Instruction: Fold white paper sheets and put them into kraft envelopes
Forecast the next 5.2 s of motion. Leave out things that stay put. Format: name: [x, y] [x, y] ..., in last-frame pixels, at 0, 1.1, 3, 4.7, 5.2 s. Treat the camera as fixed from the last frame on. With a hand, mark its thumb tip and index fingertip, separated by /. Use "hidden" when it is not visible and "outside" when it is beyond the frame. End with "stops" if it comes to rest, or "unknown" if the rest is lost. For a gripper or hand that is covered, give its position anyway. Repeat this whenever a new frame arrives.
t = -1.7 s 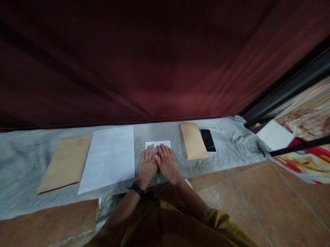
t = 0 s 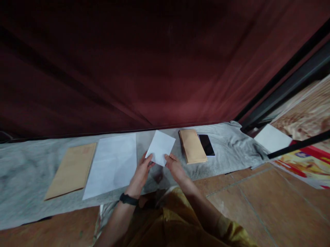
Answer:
folded white paper: [160, 148] [161, 158] stops
left hand: [152, 155]/[152, 153] [164, 174]/[165, 163] [153, 159]/[153, 159] [117, 168]/[108, 159] [64, 177]/[50, 184]

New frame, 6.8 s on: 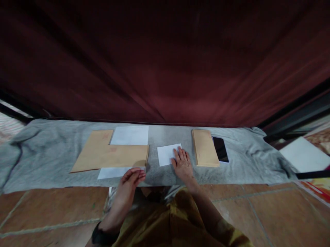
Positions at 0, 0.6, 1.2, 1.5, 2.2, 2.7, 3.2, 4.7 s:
left hand: [140, 170]/[141, 170] [164, 165]/[167, 157] [159, 166]/[165, 155] [158, 167]/[164, 157] [166, 160]/[167, 151] [169, 157]/[164, 147] [169, 156]/[163, 147] [166, 172]/[169, 162]
right hand: [173, 160]/[175, 150] [172, 157]/[173, 149] [181, 152]/[182, 145] [184, 153]/[183, 146] [172, 157]/[171, 149] [174, 157]/[179, 148] [178, 153]/[179, 147] [176, 163]/[172, 157]

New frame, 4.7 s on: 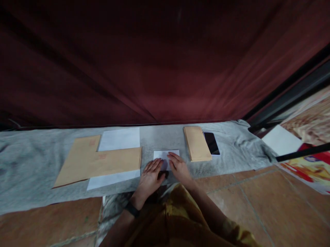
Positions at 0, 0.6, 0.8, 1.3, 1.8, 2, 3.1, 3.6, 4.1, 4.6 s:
folded white paper: [166, 159] [165, 158] [165, 158] [165, 160] [165, 160] [165, 160] [166, 161] [165, 161] [162, 165] [164, 163]
left hand: [161, 172]/[164, 162] [164, 165]/[159, 154] [163, 167]/[157, 156] [163, 183]/[156, 168] [162, 183]/[156, 170] [157, 175]/[156, 166] [156, 164]/[152, 159] [157, 165]/[155, 165] [149, 164]/[149, 164] [155, 166]/[154, 163]
right hand: [171, 162]/[166, 157] [169, 163]/[171, 152] [170, 162]/[173, 152] [170, 163]/[173, 152] [168, 170]/[166, 160] [168, 171]/[165, 162] [166, 173]/[166, 162] [174, 170]/[169, 160] [174, 165]/[171, 163] [172, 165]/[170, 164]

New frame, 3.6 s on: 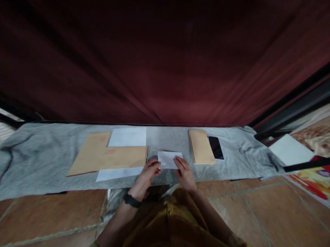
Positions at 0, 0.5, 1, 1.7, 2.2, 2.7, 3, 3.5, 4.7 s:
folded white paper: [170, 160] [167, 163] [169, 162] [165, 159] [157, 157] [158, 157] [157, 155] [156, 156] hidden
left hand: [162, 163]/[160, 163] [155, 161]/[155, 162] [160, 164]/[159, 161] [145, 163]/[142, 156] [144, 162]/[141, 158] [144, 163]/[143, 160] [143, 162]/[142, 161] [144, 162]/[143, 159] [143, 160]/[143, 158]
right hand: [178, 170]/[174, 160] [178, 165]/[175, 162] [176, 165]/[174, 164] [172, 160]/[171, 162] [164, 159]/[163, 158] stops

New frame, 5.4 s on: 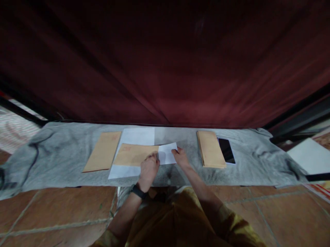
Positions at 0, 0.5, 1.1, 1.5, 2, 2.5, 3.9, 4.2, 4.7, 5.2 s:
folded white paper: [167, 154] [166, 154] [167, 154] [170, 157] [173, 154] [180, 158] hidden hidden hidden hidden
kraft envelope: [137, 154] [135, 160] [138, 159] [143, 157] [148, 161] [159, 154] [169, 157] [170, 157] [171, 156] [173, 157]
left hand: [155, 160]/[155, 158] [157, 160]/[157, 158] [159, 162]/[160, 159] [163, 164]/[163, 160] [169, 163]/[170, 160] [139, 158]/[136, 155] [150, 155]/[147, 154] [154, 156]/[152, 154] [157, 158]/[156, 153] [159, 159]/[157, 154]
right hand: [173, 152]/[170, 153] [172, 152]/[169, 153] [171, 153]/[168, 155] [172, 157]/[169, 156] [173, 157]/[170, 158] [181, 156]/[183, 160] [192, 157]/[187, 161] [192, 157]/[187, 160] [193, 158]/[188, 154] [193, 159]/[190, 149]

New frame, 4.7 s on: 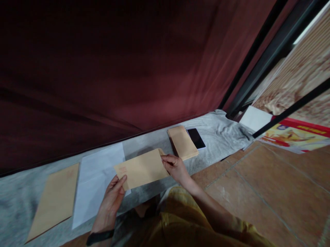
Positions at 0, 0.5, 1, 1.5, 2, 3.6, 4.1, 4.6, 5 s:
kraft envelope: [142, 169] [144, 169] [144, 169] [144, 170] [146, 157] [152, 157] stops
left hand: [128, 177]/[127, 172] [130, 177]/[128, 172] [130, 176]/[129, 172] [130, 176]/[129, 171] [119, 174]/[121, 174] [154, 176]/[149, 171] [153, 179]/[150, 170] [156, 186]/[157, 179] [154, 180]/[157, 178]
right hand: [161, 162]/[156, 160] [161, 163]/[156, 155] [163, 163]/[160, 150] [165, 162]/[159, 159] [167, 157]/[167, 158] unknown

